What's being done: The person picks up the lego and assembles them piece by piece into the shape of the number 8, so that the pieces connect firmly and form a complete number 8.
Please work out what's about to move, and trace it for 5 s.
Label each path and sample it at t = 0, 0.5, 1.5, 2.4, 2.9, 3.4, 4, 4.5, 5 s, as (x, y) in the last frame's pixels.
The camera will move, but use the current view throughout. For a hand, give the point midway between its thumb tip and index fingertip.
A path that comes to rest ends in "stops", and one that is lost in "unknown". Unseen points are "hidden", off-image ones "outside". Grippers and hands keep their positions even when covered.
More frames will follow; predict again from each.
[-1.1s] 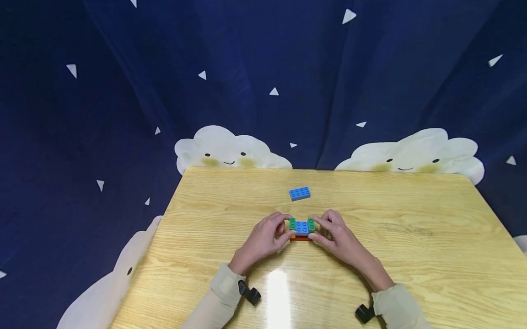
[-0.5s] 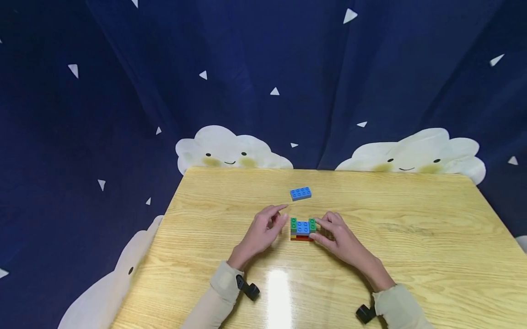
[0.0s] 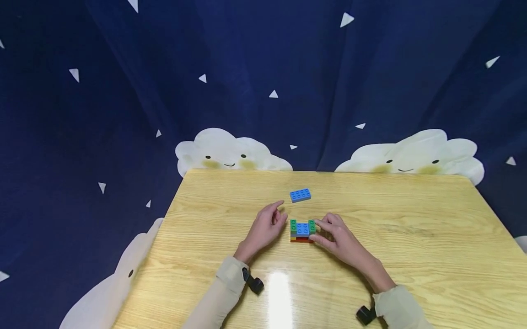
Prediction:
blue 2x4 lego brick: (300, 196) (300, 196) (301, 196) (297, 200) (294, 201) (296, 207) (302, 215) (303, 219) (304, 221)
left hand: (287, 207) (289, 202) (298, 197) (295, 201) (291, 204) (291, 207) (296, 213) (297, 218) (298, 220)

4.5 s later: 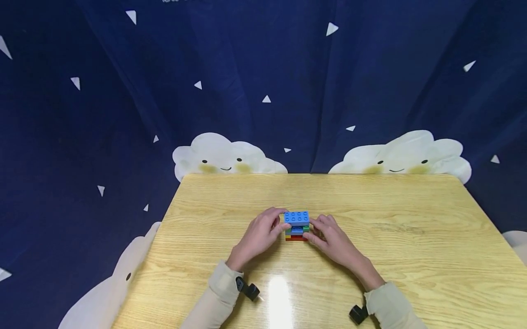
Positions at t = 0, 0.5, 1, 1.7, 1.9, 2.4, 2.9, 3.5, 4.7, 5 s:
left hand: (292, 218) (292, 220) (292, 220) (293, 220) (293, 221) (291, 221) (293, 220) (289, 228) stops

